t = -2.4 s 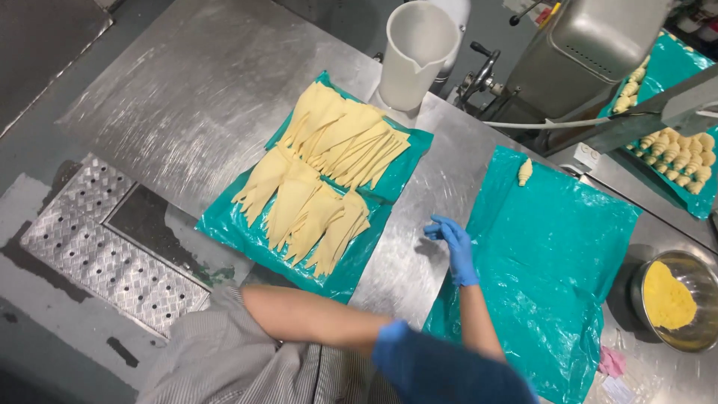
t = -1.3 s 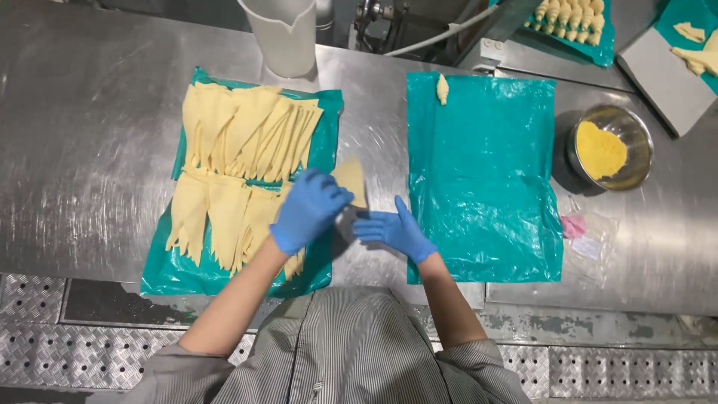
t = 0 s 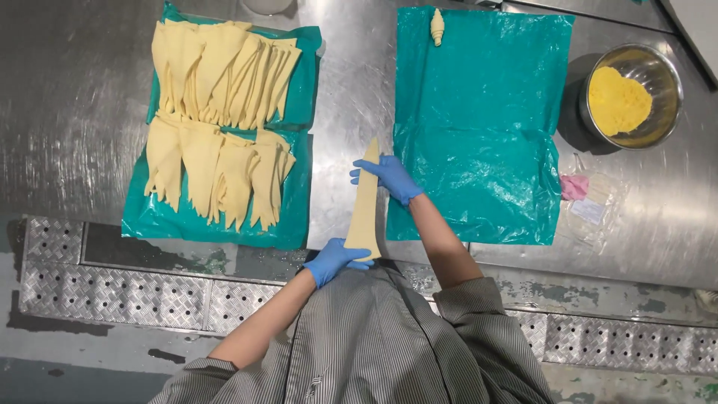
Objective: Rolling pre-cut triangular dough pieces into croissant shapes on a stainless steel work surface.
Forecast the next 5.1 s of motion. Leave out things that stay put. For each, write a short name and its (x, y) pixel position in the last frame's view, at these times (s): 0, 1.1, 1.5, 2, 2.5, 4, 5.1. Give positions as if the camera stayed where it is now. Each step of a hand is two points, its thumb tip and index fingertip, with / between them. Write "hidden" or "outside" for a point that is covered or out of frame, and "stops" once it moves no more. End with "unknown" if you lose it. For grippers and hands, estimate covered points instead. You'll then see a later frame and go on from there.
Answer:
croissant dough piece: (363, 211) (346, 184) (343, 185) (347, 176) (345, 176) (350, 173) (350, 166)
left hand: (365, 249)/(369, 247) (350, 233)/(346, 236) (349, 232)/(339, 237) (336, 225)/(327, 211) (337, 222)/(338, 215) (336, 240)/(344, 216) (340, 228)/(349, 206)
right hand: (364, 161)/(356, 161) (348, 108)/(344, 111) (346, 108)/(347, 102) (359, 188)/(362, 172) (343, 223)/(345, 214) (350, 237)/(353, 211) (348, 219)/(354, 193)

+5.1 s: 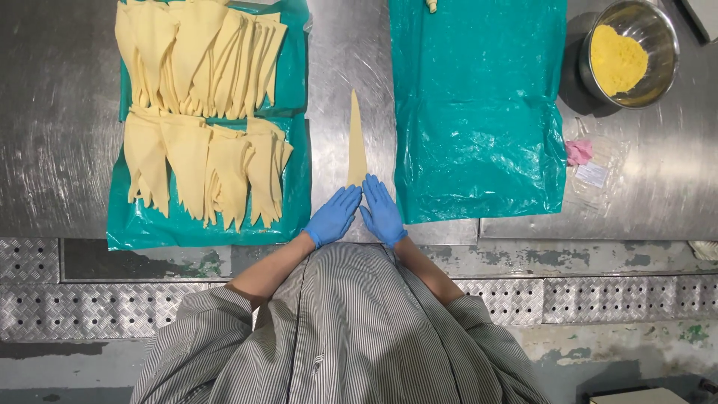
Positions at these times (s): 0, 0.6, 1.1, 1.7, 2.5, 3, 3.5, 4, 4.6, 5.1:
croissant dough piece: (357, 154) (352, 148) (357, 147) (380, 164) (416, 190) (417, 185) (420, 183) (422, 178) (421, 174) (420, 155)
left hand: (353, 218)/(360, 194) (350, 192)/(356, 175) (356, 161)/(361, 149) (377, 161)/(384, 149) (420, 196)/(426, 173) (419, 189)/(425, 175) (423, 192)/(429, 172) (418, 183)/(424, 165) (413, 176)/(426, 164) (404, 144)/(427, 156)
right hand: (361, 208)/(364, 181) (363, 179)/(367, 153) (374, 156)/(382, 131) (395, 173)/(395, 176) (439, 200)/(443, 198) (447, 197)/(448, 190) (448, 194)/(448, 182) (451, 188)/(454, 179) (441, 182)/(440, 173) (428, 155)/(414, 138)

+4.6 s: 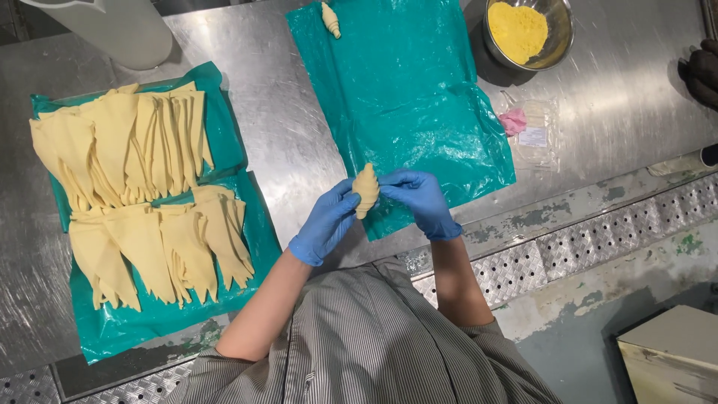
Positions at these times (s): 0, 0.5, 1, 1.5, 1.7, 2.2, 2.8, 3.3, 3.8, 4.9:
croissant dough piece: (366, 190) (361, 173) (356, 45) (345, 23) (348, 18) (336, 25) stops
croissant dough piece: hidden hidden hidden hidden hidden hidden hidden (182, 268) (258, 242) (378, 226)
left hand: (356, 194)/(367, 180) (342, 167)/(368, 170) (362, 190)/(351, 190) (374, 186)/(367, 179) (370, 185)/(364, 178) (124, 138)/(108, 127) (132, 163)/(117, 136) (172, 249)/(164, 236) (245, 261)/(246, 247) (380, 245)/(380, 241)
right hand: (386, 190)/(383, 183) (365, 172)/(349, 160) (349, 50)/(358, 41) (342, 21)/(349, 14) (348, 19)/(359, 7) (332, 159)/(311, 162) (322, 218)/(306, 213) (300, 226)/(287, 221) (289, 223)/(263, 247) (376, 228)/(374, 214)

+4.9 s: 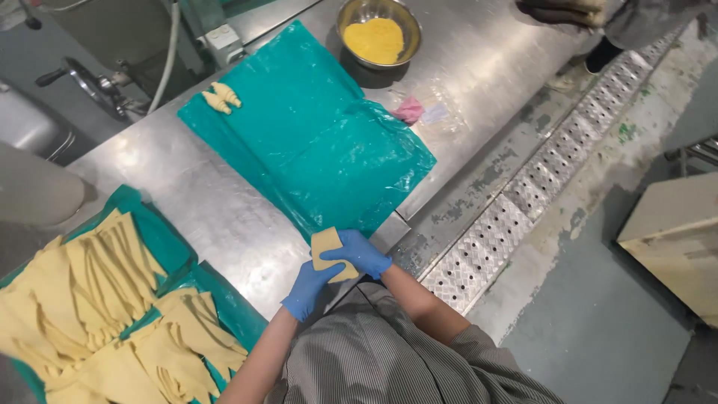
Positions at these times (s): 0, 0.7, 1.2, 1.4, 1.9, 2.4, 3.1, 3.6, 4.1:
croissant dough piece: (330, 251) (252, 290) (250, 273) (251, 271) (267, 277) (261, 283) (251, 271) stops
left hand: (340, 267)/(341, 262) (276, 303)/(279, 295) (284, 303)/(287, 296) (289, 304)/(293, 296) (312, 308)/(313, 304) (306, 311)/(296, 321) (284, 314)/(278, 304) (276, 312)/(274, 310) (274, 314)/(272, 308)
right hand: (324, 254)/(320, 242) (231, 283)/(231, 283) (208, 238)/(212, 240) (199, 227)/(202, 230) (196, 219)/(198, 223) (195, 228)/(187, 221) (287, 309)/(280, 301) (286, 306)/(280, 298) (290, 296)/(287, 290)

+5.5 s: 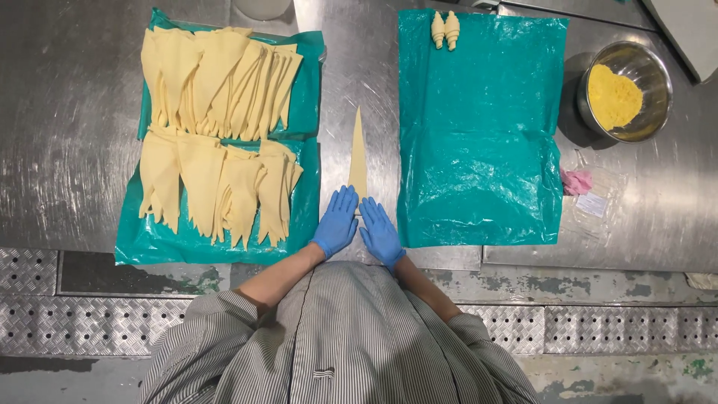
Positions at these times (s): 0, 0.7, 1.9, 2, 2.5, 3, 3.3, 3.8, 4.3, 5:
croissant dough piece: (358, 168) (356, 164) (394, 185) (398, 186) (410, 194) (422, 196) (417, 193) (420, 191) (422, 174) (463, 138)
left hand: (355, 224)/(356, 198) (352, 213)/(360, 193) (386, 182)/(392, 166) (393, 184)/(398, 166) (404, 189)/(409, 172) (414, 192)/(418, 176) (414, 192)/(416, 175) (415, 195)/(418, 179) (412, 180)/(414, 163) (432, 140)/(453, 143)
right hand: (360, 229)/(361, 203) (369, 201)/(368, 177) (414, 193)/(420, 196) (416, 194)/(422, 197) (432, 199)/(438, 200) (438, 199)/(441, 198) (438, 196)/(439, 196) (435, 194)/(433, 189) (440, 182)/(438, 171) (458, 153)/(445, 128)

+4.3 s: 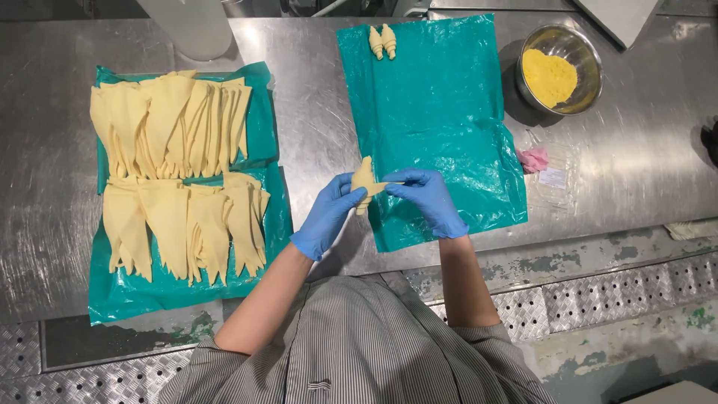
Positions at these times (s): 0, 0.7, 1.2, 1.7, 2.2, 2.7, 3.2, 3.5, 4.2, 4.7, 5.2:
croissant dough piece: (365, 184) (394, 153) (403, 64) (391, 53) (387, 41) stops
croissant dough piece: hidden hidden hidden hidden hidden (168, 247) (185, 223) (337, 182) (323, 214) (318, 213) (315, 212)
left hand: (363, 192)/(364, 176) (377, 152)/(398, 151) (330, 181)/(327, 190) (336, 183)/(330, 189) (334, 183)/(329, 191) (160, 220)/(161, 199) (188, 215)/(184, 209) (328, 235)/(331, 216) (334, 234)/(339, 232) (326, 253)/(328, 256) (330, 261)/(328, 263)
right hand: (389, 189)/(386, 179) (401, 160)/(387, 139) (393, 71)/(404, 67) (393, 52)/(400, 48) (374, 105)/(374, 89) (351, 210)/(351, 193) (336, 220)/(328, 216) (340, 199)/(321, 201) (316, 215)/(307, 208) (306, 163)/(303, 170) (294, 136)/(290, 144)

